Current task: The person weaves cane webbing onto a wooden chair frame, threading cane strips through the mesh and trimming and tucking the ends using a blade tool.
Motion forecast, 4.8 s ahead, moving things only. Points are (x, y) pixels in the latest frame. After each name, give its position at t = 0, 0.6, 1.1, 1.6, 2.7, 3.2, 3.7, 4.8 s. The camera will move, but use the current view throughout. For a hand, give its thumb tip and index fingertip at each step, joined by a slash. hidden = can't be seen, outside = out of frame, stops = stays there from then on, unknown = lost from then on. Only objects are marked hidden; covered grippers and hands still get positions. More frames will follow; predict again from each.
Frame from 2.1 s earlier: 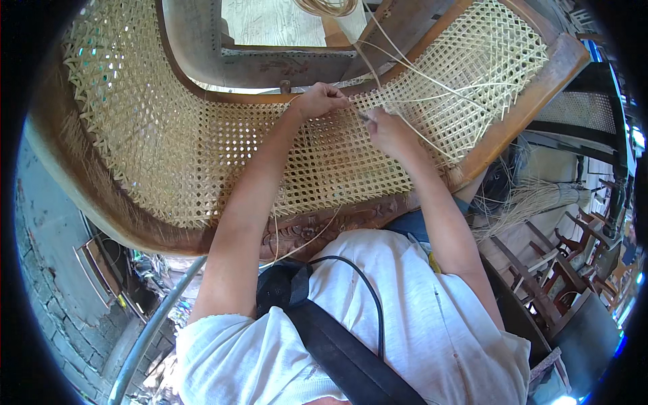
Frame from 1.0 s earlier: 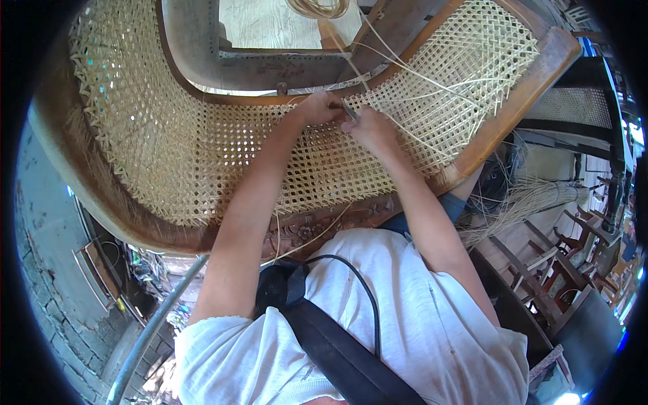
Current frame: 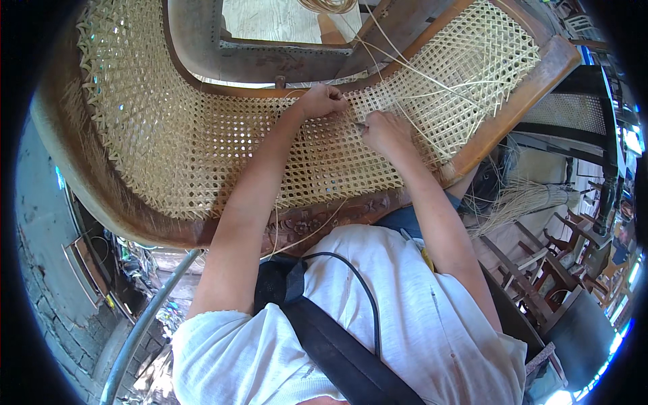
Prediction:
small metal blade tool: (361, 126) (358, 125) (360, 115) (337, 100) (447, 142) (368, 131) (365, 129) (397, 111)
long thin cane strip: (350, 113) (348, 112) (341, 109) (287, 79) (396, 117) (350, 113) (350, 110) (384, 113)
left hand: (345, 106)/(341, 109) (345, 111)/(343, 110) (335, 111)/(336, 104) (259, 64)/(258, 60) (382, 104)/(387, 101) (345, 106)/(344, 101) (346, 98)/(343, 93) (377, 120)/(377, 120)
right hand: (368, 131)/(372, 125) (363, 132)/(370, 130) (363, 129)/(368, 119) (344, 120)/(345, 114) (423, 153)/(418, 145) (372, 141)/(374, 129) (369, 135)/(374, 132) (393, 127)/(395, 115)

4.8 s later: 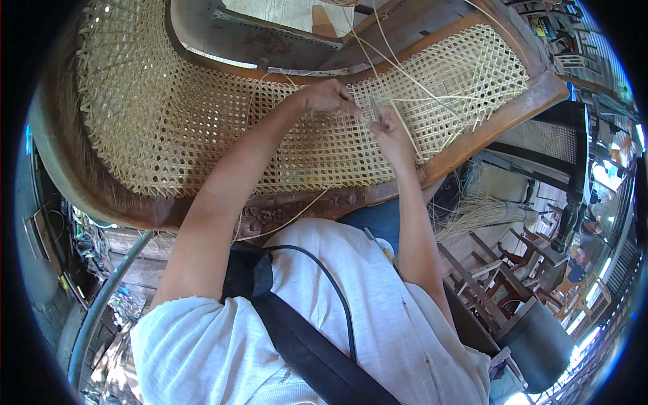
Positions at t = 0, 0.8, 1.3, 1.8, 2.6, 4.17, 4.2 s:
small metal blade tool: (377, 111) (351, 131) (348, 112) (378, 117) (363, 138) (397, 163) (397, 163)
long thin cane strip: (363, 111) (342, 117) (337, 107) (366, 122) (355, 124) (356, 131) (357, 132)
left hand: (355, 117)/(354, 117) (340, 111)/(339, 110) (337, 117)/(339, 113) (365, 123)/(361, 124) (348, 121)/(347, 117) (323, 111)/(323, 103) (324, 113)/(325, 104)
right hand: (370, 126)/(374, 115) (350, 133)/(355, 137) (352, 129)/(361, 120) (373, 130)/(377, 124) (362, 141)/(364, 142) (398, 175)/(401, 165) (401, 173)/(405, 165)

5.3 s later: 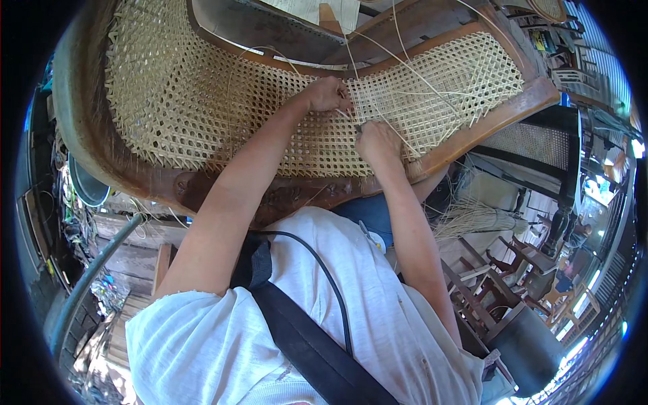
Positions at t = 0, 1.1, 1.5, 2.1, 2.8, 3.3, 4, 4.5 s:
small metal blade tool: (358, 129) (361, 133) (372, 128) (397, 120) (365, 137) (364, 122) (351, 117) (423, 151)
long thin cane strip: (343, 113) (349, 114) (358, 118) (381, 129) (357, 123) (352, 116) (337, 117) (399, 141)
left hand: (347, 105)/(345, 102) (351, 108)/(352, 105) (350, 121)/(353, 115) (371, 130)/(371, 130) (356, 119)/(355, 117) (351, 125)/(352, 121) (343, 117)/(348, 110) (382, 136)/(386, 136)
right hand: (365, 136)/(367, 135) (364, 135)/(366, 137) (366, 140)/(373, 136) (391, 135)/(392, 130) (370, 143)/(369, 143) (365, 136)/(371, 130) (363, 137)/(364, 131) (404, 159)/(407, 149)

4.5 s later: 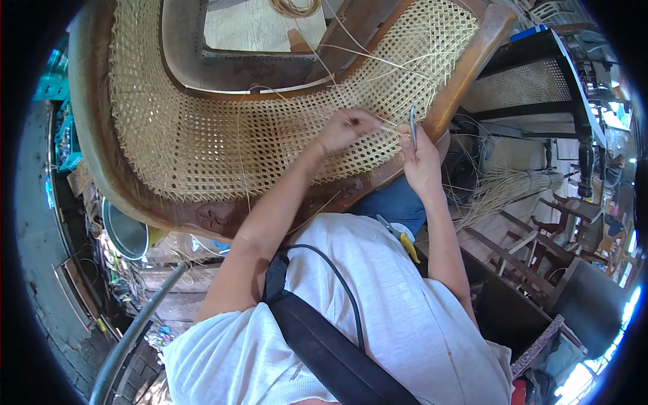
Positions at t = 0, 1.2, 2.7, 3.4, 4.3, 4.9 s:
small metal blade tool: (413, 128) (376, 139) (380, 145) (377, 140) (362, 123) (403, 137)
long thin cane strip: (390, 127) (360, 124) (368, 129) (362, 124) (354, 129) (397, 141)
left hand: (374, 128)/(378, 127) (355, 125)/(357, 122) (363, 122)/(360, 124) (358, 119)/(356, 120) (357, 135)/(360, 133) (389, 144)/(391, 142)
right hand: (397, 141)/(399, 131) (379, 146)/(385, 142) (387, 150)/(390, 153) (383, 145)/(384, 146) (377, 144)/(378, 132) (406, 154)/(410, 146)

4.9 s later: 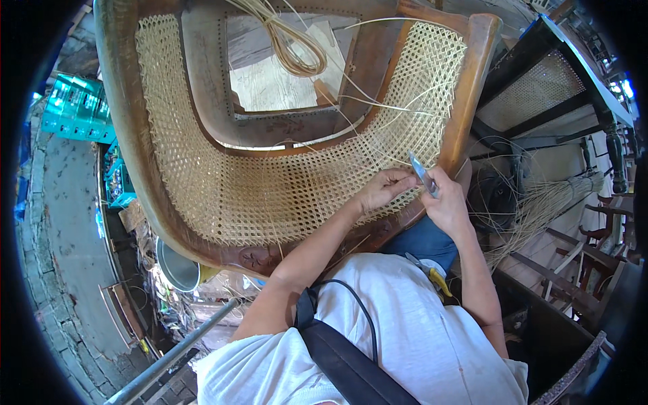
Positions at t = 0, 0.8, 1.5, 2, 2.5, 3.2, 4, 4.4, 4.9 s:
small metal blade tool: (423, 175) (429, 223) (431, 224) (425, 220) (425, 223) (425, 225) (424, 225) (422, 219) (421, 210)
long thin cane strip: (417, 180) (316, 150) (316, 150) (316, 150) (303, 106) (304, 105) (274, 73) (306, 124) (297, 144)
left hand: (413, 183)/(415, 181) (298, 107)/(288, 110) (293, 113)/(288, 117) (278, 91)/(278, 98) (298, 103)/(300, 108) (300, 96)/(300, 104) (241, 59)/(249, 62) (290, 102)/(293, 103) (293, 151)/(300, 149)
right hand: (428, 191)/(431, 182) (418, 232)/(433, 233) (420, 231)/(430, 230) (418, 229)/(429, 229) (419, 231)/(430, 233) (418, 232)/(431, 234) (416, 231)/(431, 234) (415, 228)/(429, 230) (415, 220)/(430, 222)

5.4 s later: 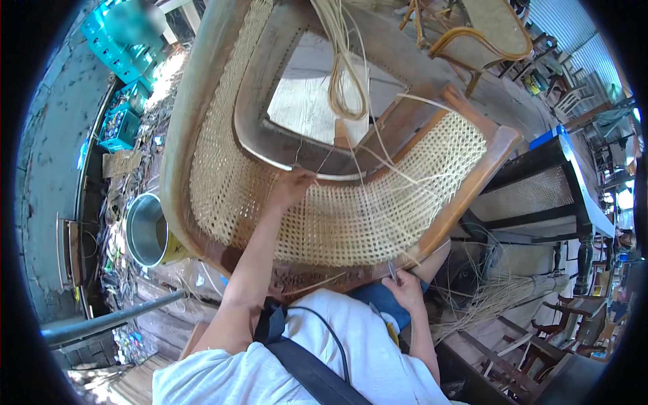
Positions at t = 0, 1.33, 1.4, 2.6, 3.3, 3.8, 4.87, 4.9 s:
small metal blade tool: (393, 273) (389, 280) (389, 282) (412, 281) (396, 240) stops
long thin cane strip: (318, 174) (311, 89) (315, 89) (399, 241) (390, 227) (393, 234) stops
left hand: (316, 178)/(314, 174) (318, 103)/(321, 100) (319, 104)/(321, 101) (393, 237)/(398, 228) (388, 226)/(392, 223) (396, 231)/(402, 229) (392, 232)/(392, 231) (392, 231)/(393, 230)
right hand: (385, 281)/(395, 285) (377, 287)/(374, 287) (376, 288)/(373, 288) (411, 291)/(414, 282) (399, 251)/(403, 250) stops

